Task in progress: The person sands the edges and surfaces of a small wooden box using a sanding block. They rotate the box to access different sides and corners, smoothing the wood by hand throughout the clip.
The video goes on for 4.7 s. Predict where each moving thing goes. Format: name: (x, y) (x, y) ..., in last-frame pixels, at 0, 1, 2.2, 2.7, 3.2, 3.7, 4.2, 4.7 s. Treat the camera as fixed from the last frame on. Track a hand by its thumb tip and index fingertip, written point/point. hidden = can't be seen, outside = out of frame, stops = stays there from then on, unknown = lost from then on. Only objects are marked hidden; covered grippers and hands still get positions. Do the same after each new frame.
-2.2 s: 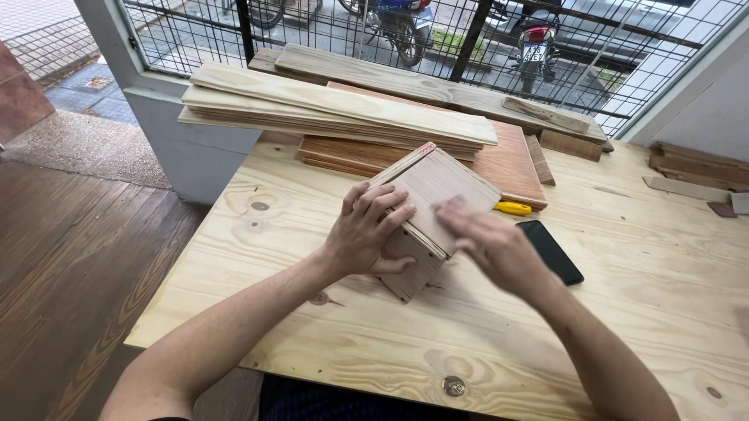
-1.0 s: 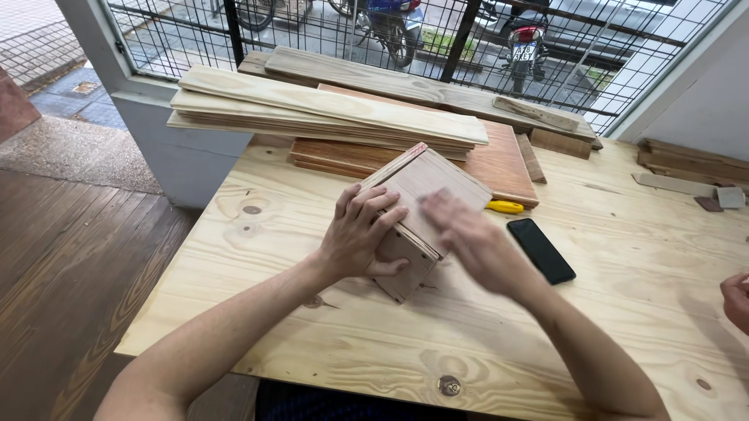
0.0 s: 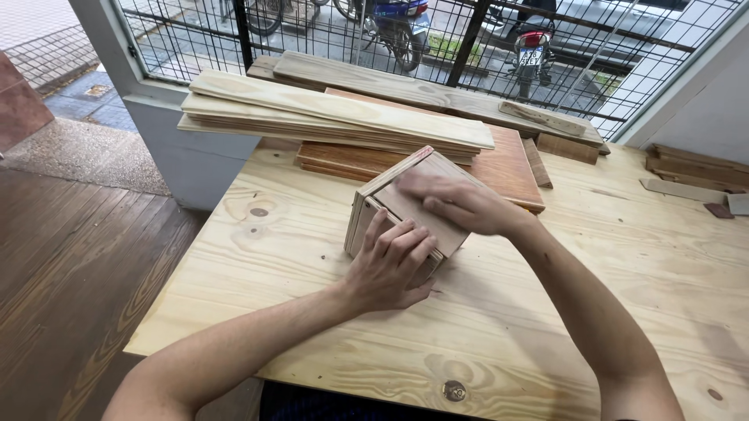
small wooden box: (411, 215) (388, 208) (385, 213) (386, 213) (402, 216) (437, 222) (422, 235) (428, 235)
reddish-brown sandpaper piece: (411, 184) (437, 199) (436, 193) (443, 186) (471, 190) (500, 182) (482, 204) (493, 186)
left hand: (431, 280)/(438, 238) (332, 189)/(351, 185) (400, 244)/(401, 215) (399, 249)/(401, 209) (377, 186)/(360, 159) (406, 245)/(381, 162) (399, 226)/(379, 165) (390, 254)/(390, 190)
right hand: (423, 204)/(396, 187) (438, 237)/(422, 203) (433, 229)/(422, 196) (447, 219)/(437, 181) (485, 199)/(469, 178) (531, 199)/(509, 169) (500, 223)/(476, 203) (523, 192)/(489, 178)

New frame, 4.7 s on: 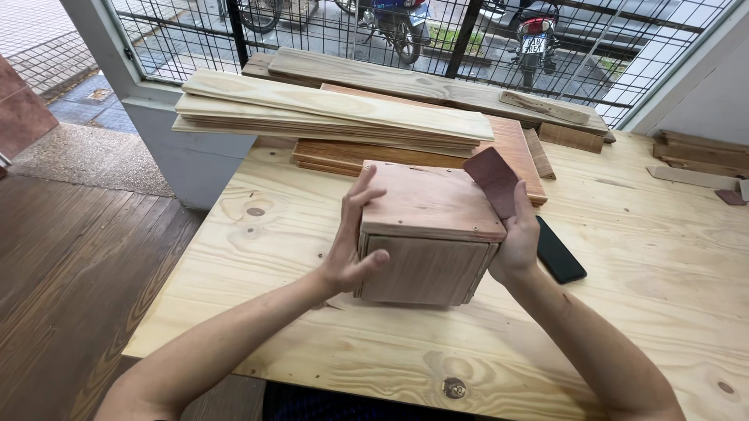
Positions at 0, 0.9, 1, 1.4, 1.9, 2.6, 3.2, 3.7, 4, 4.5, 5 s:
small wooden box: (427, 233) (398, 238) (396, 239) (399, 232) (404, 228) (407, 228) (416, 227) (402, 227) (398, 234) (403, 224) (400, 222)
reddish-brown sandpaper piece: (493, 180) (469, 169) (465, 166) (447, 223) (435, 213) (428, 238) (481, 208) (451, 201) (444, 232) (433, 233) (446, 224)
left hand: (387, 254)/(386, 188) (445, 338)/(442, 299) (444, 340)/(444, 305) (435, 305)/(439, 269) (414, 289)/(403, 228) (429, 283)/(398, 235) (381, 263)/(385, 220) (350, 217)/(381, 207) (345, 212)/(379, 210) (415, 263)/(408, 206) (419, 263)/(409, 207)
right hand: (524, 186)/(489, 172) (488, 176)/(470, 164) (481, 181)/(474, 155) (448, 255)/(426, 225) (436, 258)/(419, 218) (436, 280)/(413, 241) (490, 209)/(472, 189) (464, 224)/(441, 198) (459, 267)/(432, 231) (440, 280)/(422, 236) (449, 269)/(433, 231)

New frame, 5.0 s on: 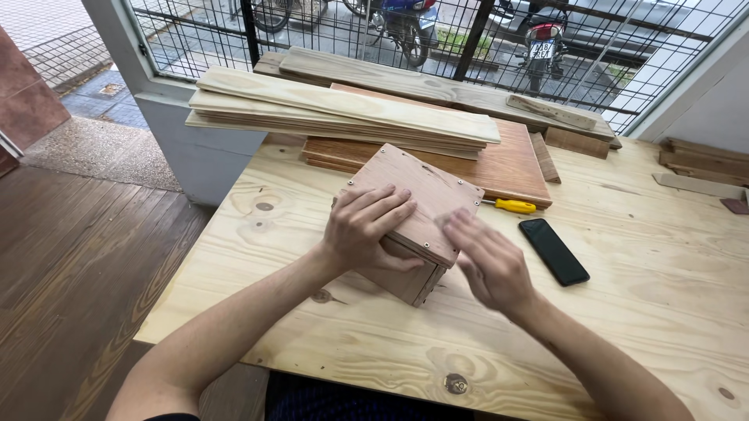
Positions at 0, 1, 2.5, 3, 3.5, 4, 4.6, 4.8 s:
reddish-brown sandpaper piece: (453, 225) (447, 242) (445, 237) (449, 227) (451, 230) (447, 227) (446, 251) (453, 224)
right hand: (455, 269)/(440, 231) (450, 282)/(441, 244) (441, 274)/(435, 234) (446, 261)/(439, 224) (445, 263)/(439, 229) (446, 259)/(436, 226) (445, 287)/(441, 249) (446, 266)/(442, 226)

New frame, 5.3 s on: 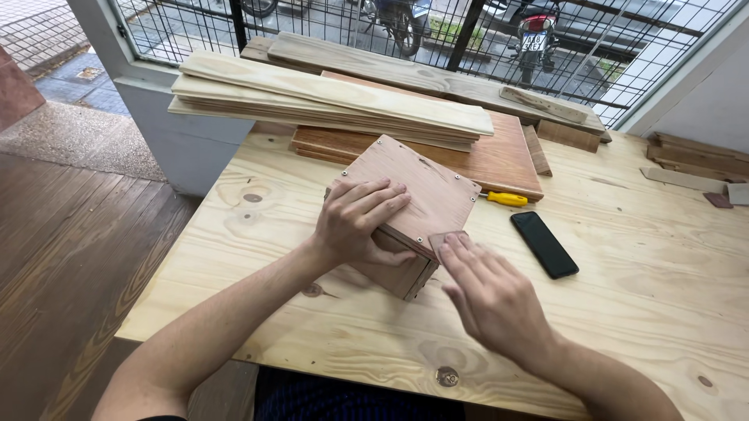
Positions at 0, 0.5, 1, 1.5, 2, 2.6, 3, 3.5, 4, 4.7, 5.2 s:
reddish-brown sandpaper piece: (447, 243) (451, 218) (443, 248) (455, 222) (443, 247) (443, 245) (439, 235) (447, 229) (467, 228) (465, 195) (463, 204)
left hand: (420, 252)/(406, 199) (415, 255)/(410, 200) (418, 251)/(407, 200) (418, 251)/(406, 199) (415, 252)/(406, 200) (416, 251)/(408, 199) (417, 250)/(407, 198) (417, 253)/(407, 199) (414, 252)/(407, 198) (434, 218)/(427, 183) (420, 253)/(453, 205)
right hand: (444, 280)/(441, 240) (439, 261)/(440, 221) (434, 295)/(439, 248) (440, 269)/(447, 225) (431, 299)/(438, 248) (428, 287)/(436, 246) (431, 277)/(430, 241) (442, 266)/(437, 233) (459, 246)/(451, 219) (469, 207)/(457, 180) (470, 231)/(459, 196)

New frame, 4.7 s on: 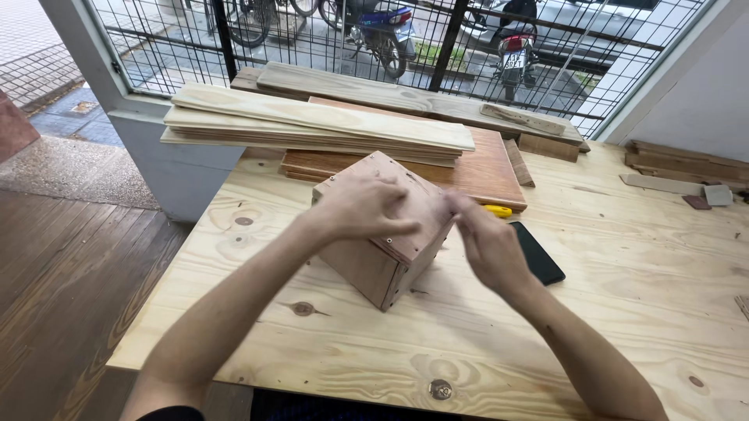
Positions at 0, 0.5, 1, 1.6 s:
reddish-brown sandpaper piece: (446, 206) (446, 214) (450, 221) (448, 223)
left hand: (417, 230)/(411, 196) (406, 264)/(436, 216) (419, 264)/(439, 206) (419, 268)/(438, 208)
right hand: (451, 217)/(438, 192) (454, 241)/(442, 208) (457, 242)/(449, 210) (460, 248)/(445, 211)

